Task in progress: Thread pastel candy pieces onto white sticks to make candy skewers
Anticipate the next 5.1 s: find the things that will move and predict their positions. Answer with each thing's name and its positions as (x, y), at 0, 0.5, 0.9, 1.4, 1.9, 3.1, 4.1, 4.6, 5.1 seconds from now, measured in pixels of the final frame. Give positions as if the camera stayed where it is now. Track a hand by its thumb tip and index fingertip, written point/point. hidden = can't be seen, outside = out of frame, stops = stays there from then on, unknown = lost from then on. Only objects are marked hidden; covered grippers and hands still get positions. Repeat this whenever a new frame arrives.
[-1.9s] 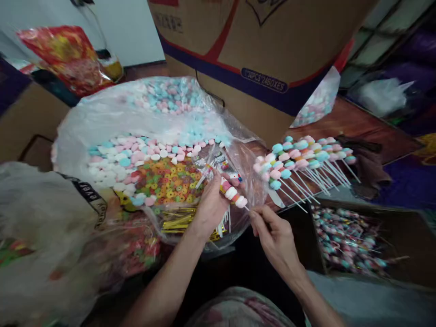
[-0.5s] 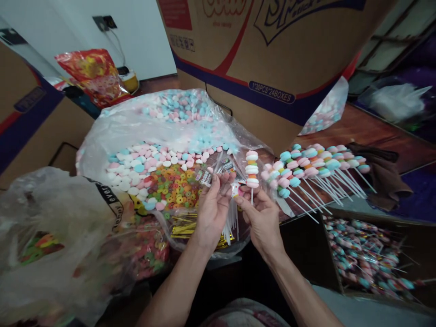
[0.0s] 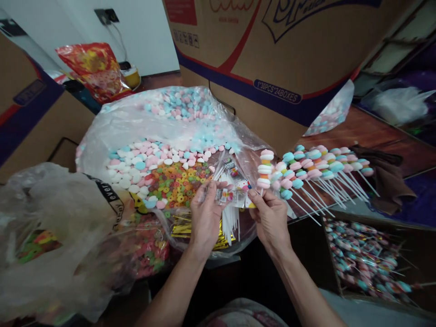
pink and white candy skewer: (265, 171) (279, 172) (272, 173) (271, 174) (274, 173) (267, 203) (330, 219) (323, 227) (304, 212)
clear printed candy wrapper: (232, 193) (237, 196) (233, 197) (234, 198) (236, 192) (225, 183) (278, 183) (280, 184) (276, 184)
left hand: (219, 181)/(219, 182) (210, 187)/(214, 194) (210, 186)/(211, 200) (211, 182)/(209, 199) (217, 189)/(217, 192) (214, 177)/(214, 178) (260, 170)/(259, 174) (277, 171)/(272, 175) (270, 172)/(269, 176)
right hand: (249, 189)/(252, 198) (261, 187)/(260, 201) (257, 191)/(254, 190) (256, 190)/(253, 195) (259, 186)/(256, 194) (286, 225)/(280, 225) (355, 252)/(347, 246) (368, 262)/(351, 252) (332, 242)/(317, 238)

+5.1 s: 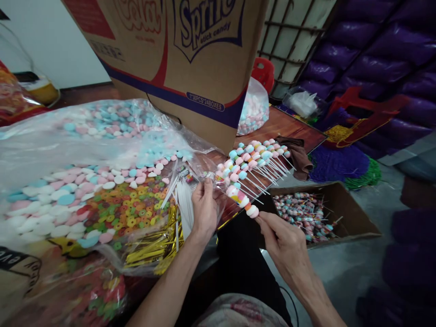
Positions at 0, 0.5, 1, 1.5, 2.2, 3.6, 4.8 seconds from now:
pink and white candy skewer: (243, 201) (228, 205) (227, 203) (218, 199) (214, 196) (150, 202) (179, 186)
clear printed candy wrapper: (219, 183) (209, 181) (216, 181) (208, 190) (211, 192) (150, 202) (179, 184)
left hand: (211, 175)/(214, 177) (211, 175)/(220, 180) (227, 180)/(230, 188) (211, 174)/(212, 180) (217, 180)/(219, 187) (162, 212)/(171, 209) (180, 203)/(175, 204)
right hand: (262, 218)/(255, 219) (243, 222)/(237, 229) (235, 215)/(234, 228) (235, 214)/(233, 223) (222, 206)/(226, 222) (174, 228)/(178, 244) (195, 206)/(197, 209)

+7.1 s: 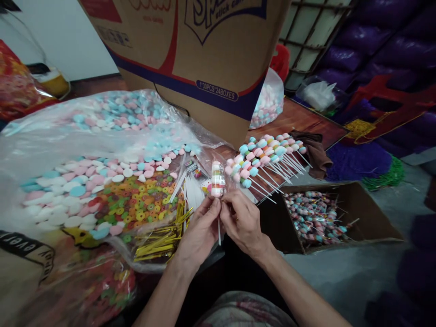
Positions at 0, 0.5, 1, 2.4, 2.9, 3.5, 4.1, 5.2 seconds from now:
pink and white candy skewer: (217, 180) (230, 200) (280, 197) hidden hidden hidden hidden hidden
clear printed candy wrapper: (217, 177) (230, 199) (281, 200) hidden hidden hidden hidden hidden
gold twist tie: (220, 200) (236, 211) (283, 219) hidden hidden hidden hidden hidden
pastel candy skewer with blue piece: hidden hidden hidden hidden hidden (240, 174) (245, 186) (221, 198)
clear printed candy wrapper: hidden hidden hidden (220, 196) (219, 201) (210, 186) (207, 185) (209, 192)
left hand: (222, 200)/(222, 195) (236, 207)/(240, 225) (250, 204)/(255, 206) (215, 189)/(212, 195) (200, 186)/(198, 188) (194, 182)/(194, 184) (189, 179)/(191, 182) unknown
right hand: (224, 206)/(217, 207) (246, 212)/(238, 213) (285, 229)/(282, 237) (229, 190)/(236, 208) (237, 191)/(247, 209) (258, 180)/(257, 183) (279, 206)/(275, 208) (252, 212)/(250, 217)

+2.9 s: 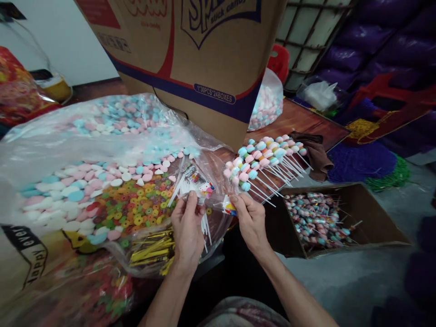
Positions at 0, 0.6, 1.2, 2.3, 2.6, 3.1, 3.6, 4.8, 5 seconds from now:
pastel candy skewer with blue piece: hidden (238, 178) (243, 191) (219, 202) (209, 201) (198, 191) (168, 200) (187, 185) (190, 183)
clear printed candy wrapper: (217, 205) (208, 190) (205, 189) (207, 197) (207, 199) (197, 189) (167, 199) (187, 181) (190, 179)
left hand: (197, 191)/(196, 192) (191, 186)/(191, 188) (186, 183)/(189, 186) unknown
right hand: (235, 195)/(245, 214) (257, 183)/(255, 186) (277, 211)/(273, 213) (249, 217)/(247, 222) (228, 219)/(224, 224) (221, 226)/(221, 232) (186, 220)/(194, 239) (200, 208)/(204, 210) (199, 208)/(203, 210)

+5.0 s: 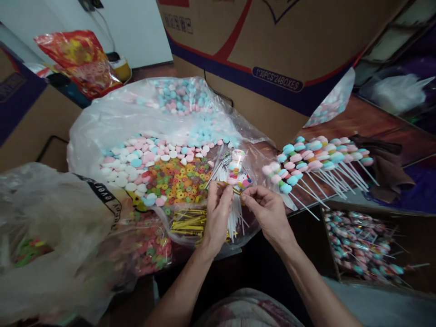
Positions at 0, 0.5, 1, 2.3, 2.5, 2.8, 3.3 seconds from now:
pastel candy skewer with blue piece: (235, 168) (202, 163) (244, 174) (277, 185) (284, 182) (328, 197) (379, 230)
clear printed candy wrapper: (236, 164) (202, 160) (246, 172) (278, 182) (287, 179) (330, 193) (380, 227)
gold twist tie: (231, 186) (199, 181) (235, 195) (263, 204) (279, 206) (319, 220) (370, 245)
left hand: (233, 188)/(228, 193) (203, 178)/(202, 185) (235, 185)/(230, 196) (266, 199)/(263, 204) (282, 202)/(273, 204) (328, 219)/(308, 212) (375, 244)/(367, 245)
right hand: (241, 195)/(243, 197) (227, 198)/(224, 192) (238, 196)/(241, 200) (268, 202)/(271, 212) (291, 212)/(285, 208) (330, 226)/(317, 219) (375, 253)/(366, 250)

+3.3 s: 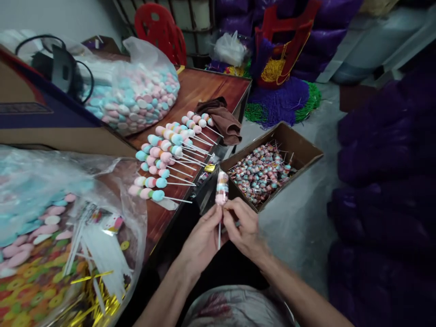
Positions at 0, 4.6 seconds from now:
stack of printed candy wrappers: (106, 220) (95, 221)
left hand: (221, 205)/(225, 204) (51, 274)/(54, 259)
right hand: (225, 211)/(220, 214) (75, 226)/(71, 223)

